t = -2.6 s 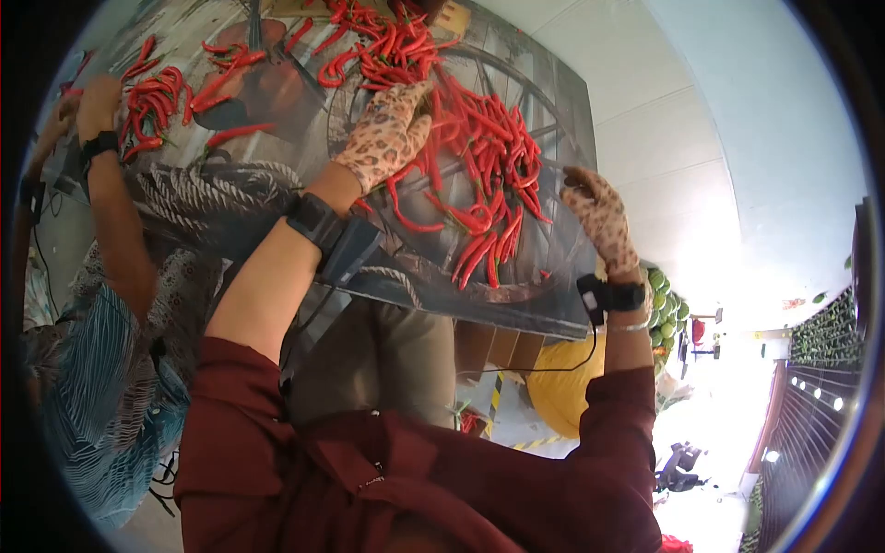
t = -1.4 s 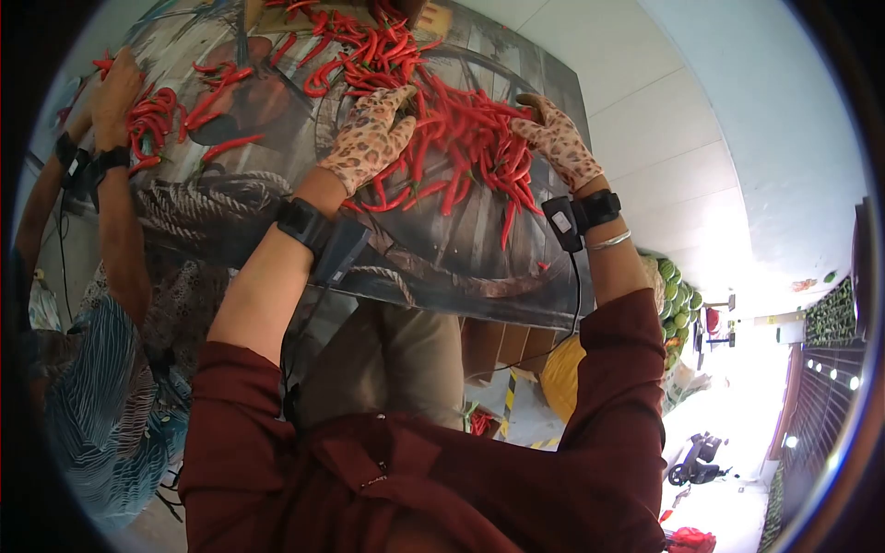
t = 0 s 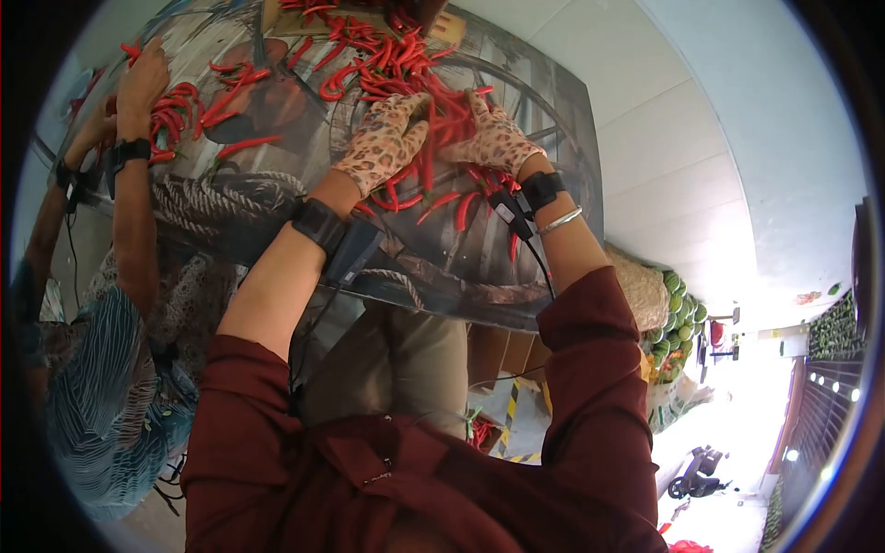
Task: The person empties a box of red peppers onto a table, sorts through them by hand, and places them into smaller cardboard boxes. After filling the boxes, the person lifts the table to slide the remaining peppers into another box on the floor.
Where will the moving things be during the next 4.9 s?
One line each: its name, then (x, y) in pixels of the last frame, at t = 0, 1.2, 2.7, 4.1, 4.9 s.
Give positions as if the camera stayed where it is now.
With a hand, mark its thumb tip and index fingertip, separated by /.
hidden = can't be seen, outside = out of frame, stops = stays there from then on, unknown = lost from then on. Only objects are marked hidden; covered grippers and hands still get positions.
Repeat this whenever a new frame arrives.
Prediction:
handful of red chili peppers: (452, 120) (487, 104) (630, 148) (483, 369) (467, 351)
loose pile of red chili peppers: (404, 76) (432, 114) stops
right hand: (447, 156)/(473, 94) (488, 133)/(506, 91) (630, 145)/(627, 125) (500, 351)/(499, 353) (526, 343)/(523, 354)

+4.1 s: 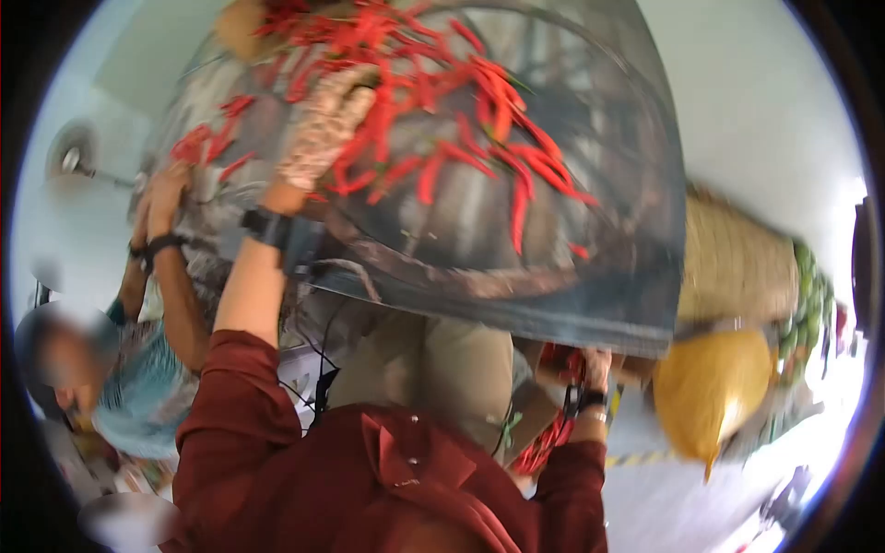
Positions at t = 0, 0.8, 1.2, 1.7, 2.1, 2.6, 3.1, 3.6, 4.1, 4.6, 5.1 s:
handful of red chili peppers: (564, 362) (557, 337) stops
loose pile of red chili peppers: (412, 86) (412, 86) (412, 86) (412, 86) (417, 83) (398, 79) (369, 61) (368, 78) (373, 78) (373, 78) (369, 72)
left hand: (365, 98)/(372, 75) (362, 97)/(365, 73) (362, 99)/(368, 74) (365, 102)/(369, 77) (425, 100)/(426, 55) (552, 202)/(564, 151) (424, 159)/(431, 112) (342, 251)/(327, 182) (338, 234)/(322, 178) (332, 237)/(292, 169) (341, 150)/(302, 89)
right hand: (583, 342)/(583, 344) (584, 344)/(583, 357) (554, 344)/(546, 345) (540, 298)/(533, 297) (538, 292)/(541, 289) (541, 295)/(536, 289) (542, 288)/(540, 280) (534, 300)/(543, 287) (523, 450)/(527, 442) (548, 403)/(547, 395) (496, 306)/(502, 271)

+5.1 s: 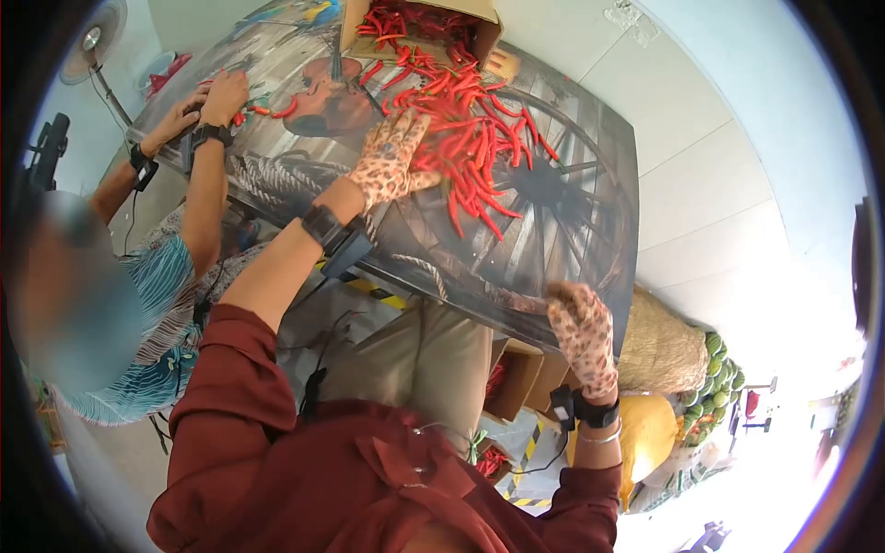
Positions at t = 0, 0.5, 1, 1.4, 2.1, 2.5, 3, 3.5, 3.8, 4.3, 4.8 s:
handful of red chili peppers: hidden hidden (457, 134) (474, 135) (488, 139) (521, 156) (582, 174) (636, 226) (646, 357) (559, 417) (507, 381)
loose pile of red chili peppers: (463, 127) (468, 127) (446, 96) stops
left hand: (433, 176)/(423, 115) (435, 151)/(421, 101) (434, 149)/(422, 105) (434, 147)/(421, 105) (430, 148)/(421, 106) (432, 147)/(423, 106) (429, 148)/(425, 105) (430, 149)/(427, 107) (431, 144)/(429, 106) (417, 139)/(427, 115) (431, 146)/(428, 106)
right hand: (552, 305)/(556, 286) (546, 152)/(574, 134) (449, 175)/(475, 116) (481, 158)/(479, 117) (494, 155)/(487, 120) (529, 162)/(525, 133) (578, 172)/(582, 156) (636, 222)/(635, 213) (635, 366)/(648, 349) (559, 417)/(569, 405) (525, 385)/(538, 374)

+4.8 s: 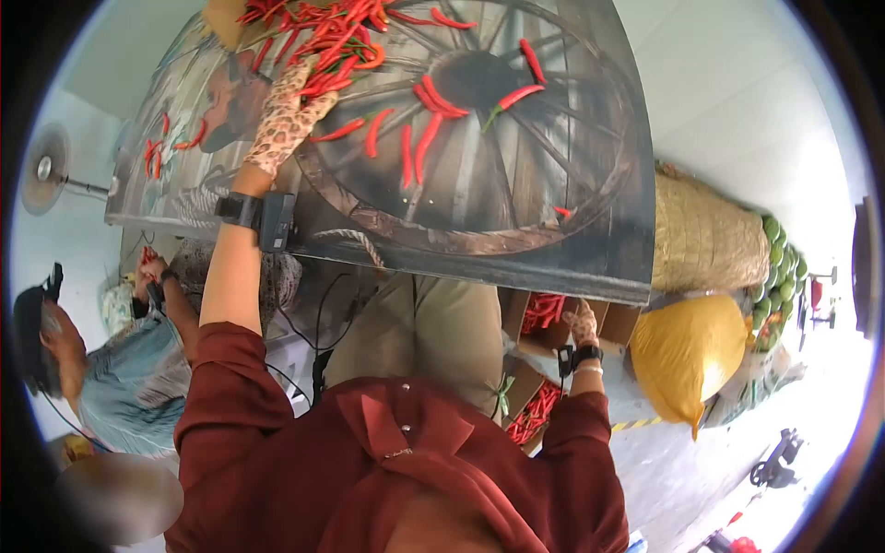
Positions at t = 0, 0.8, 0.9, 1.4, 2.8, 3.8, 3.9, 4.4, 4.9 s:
handful of red chili peppers: hidden hidden hidden hidden (343, 81) (316, 70) (317, 73) (329, 95) (322, 79)
loose pile of red chili peppers: (336, 39) (336, 39) (336, 39) (336, 39) (358, 30) (358, 16) stops
left hand: (332, 95)/(312, 57) (329, 97)/(309, 59) (329, 97)/(310, 60) (332, 96)/(310, 62) (325, 81)/(295, 52) (310, 76)/(285, 53) (311, 75)/(285, 53) (301, 70)/(285, 48) (297, 68)/(283, 52)
right hand: (565, 313)/(579, 297) (509, 142)/(500, 110) (497, 120)/(487, 93) (412, 148)/(385, 119) (374, 140)/(373, 66) (310, 98)/(305, 45) (314, 104)/(308, 50) (344, 127)/(316, 60) (340, 98)/(323, 52)

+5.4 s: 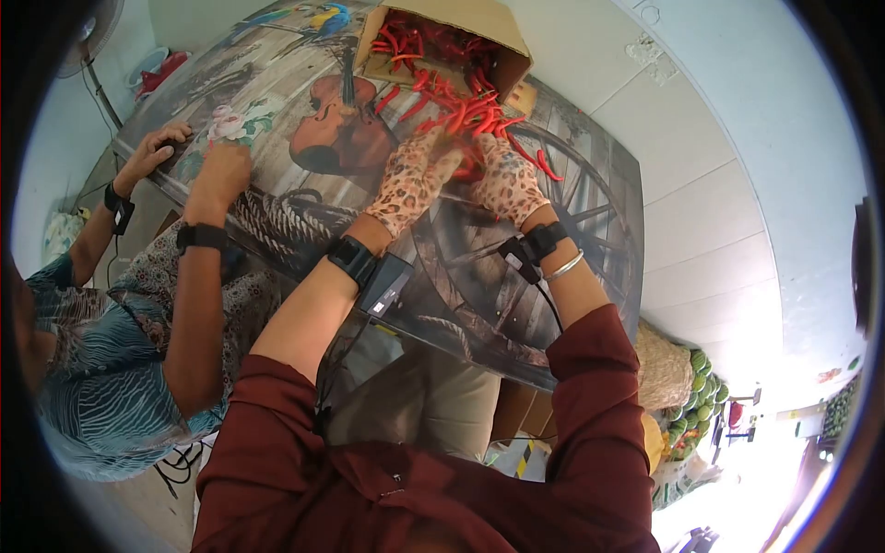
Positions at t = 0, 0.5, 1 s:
handful of red chili peppers: (472, 159) (542, 182) (612, 270)
right hand: (472, 183)/(479, 140) (531, 187)/(532, 183) (607, 268)/(607, 261)

